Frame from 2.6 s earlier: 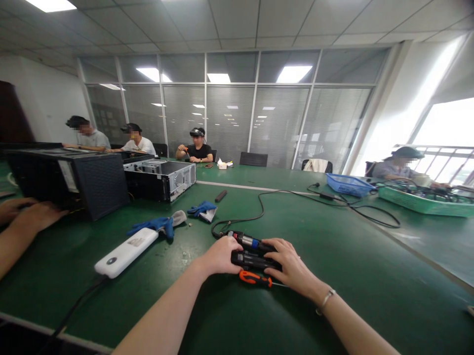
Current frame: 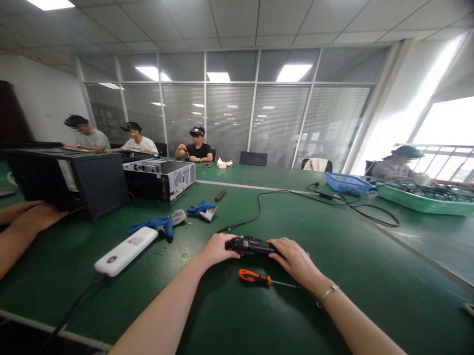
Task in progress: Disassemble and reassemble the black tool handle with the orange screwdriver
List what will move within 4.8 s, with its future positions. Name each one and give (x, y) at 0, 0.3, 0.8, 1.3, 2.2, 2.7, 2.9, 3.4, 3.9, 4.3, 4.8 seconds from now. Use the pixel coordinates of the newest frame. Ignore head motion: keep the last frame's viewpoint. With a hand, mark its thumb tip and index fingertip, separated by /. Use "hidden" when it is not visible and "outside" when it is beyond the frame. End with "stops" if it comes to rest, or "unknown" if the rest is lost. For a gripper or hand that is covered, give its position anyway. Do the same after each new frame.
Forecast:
left hand: (240, 259)/(242, 243) (237, 254)/(244, 240) (236, 253)/(243, 241) (235, 253)/(241, 243) (235, 257)/(242, 245) (237, 255)/(242, 238) (236, 253)/(240, 240) (236, 253)/(231, 250) (234, 251)/(232, 248) (241, 251)/(245, 235) (241, 252)/(246, 238)
right hand: (272, 254)/(266, 244) (271, 253)/(265, 243) (270, 254)/(265, 242) (270, 254)/(266, 242) (270, 256)/(264, 244) (268, 253)/(262, 242) (267, 254)/(263, 243) (273, 257)/(272, 248) (273, 254)/(267, 239) (273, 253)/(269, 241) (261, 275)/(257, 265)

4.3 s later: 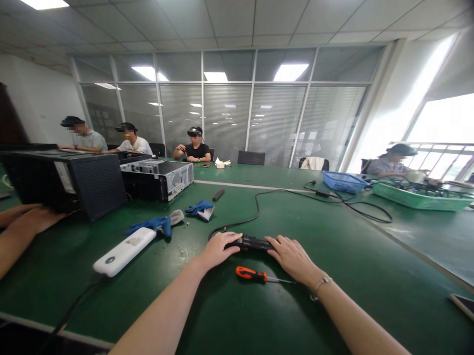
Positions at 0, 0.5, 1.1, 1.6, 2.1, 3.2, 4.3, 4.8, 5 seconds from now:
black corded electric tool body: (258, 246) (262, 248) (258, 251) (265, 249) (267, 254) (268, 258) (259, 257) stops
black tool handle cover: (253, 242) (252, 243) (247, 244) (253, 245) (256, 249) (257, 253) stops
orange screwdriver: (255, 275) (253, 275) (258, 244) (284, 230) (280, 236) (279, 236) (264, 231) (258, 234) (258, 234)
left hand: (239, 249)/(242, 234) (239, 251)/(244, 237) (240, 246)/(248, 238) (240, 249)/(246, 239) (247, 255)/(252, 245) (248, 259)/(255, 251) stops
right hand: (270, 251)/(266, 239) (258, 272)/(254, 263) (263, 250)/(258, 252) (283, 234)/(296, 216) (278, 242)/(290, 220) (277, 242)/(290, 219) (260, 238)/(263, 214) (259, 240)/(254, 221) (257, 240)/(254, 221)

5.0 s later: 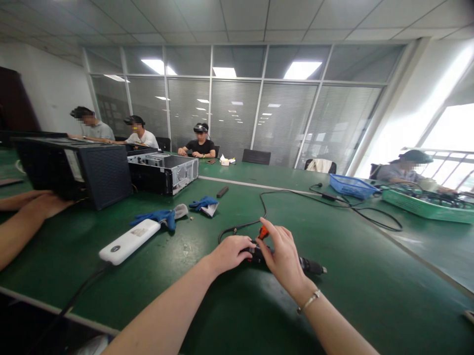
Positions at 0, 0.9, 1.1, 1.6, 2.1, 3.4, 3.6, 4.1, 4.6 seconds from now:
orange screwdriver: (264, 233) (274, 237) (274, 239) (276, 236) (275, 235) (274, 234) (272, 232) (267, 236) (272, 237)
right hand: (263, 239)/(261, 220) (270, 241)/(275, 225) (270, 242)/(275, 227) (273, 240)/(277, 225) (273, 240)/(278, 223) (273, 239)/(277, 220) (271, 240)/(273, 217) (266, 243)/(262, 227) (268, 241)/(269, 221)

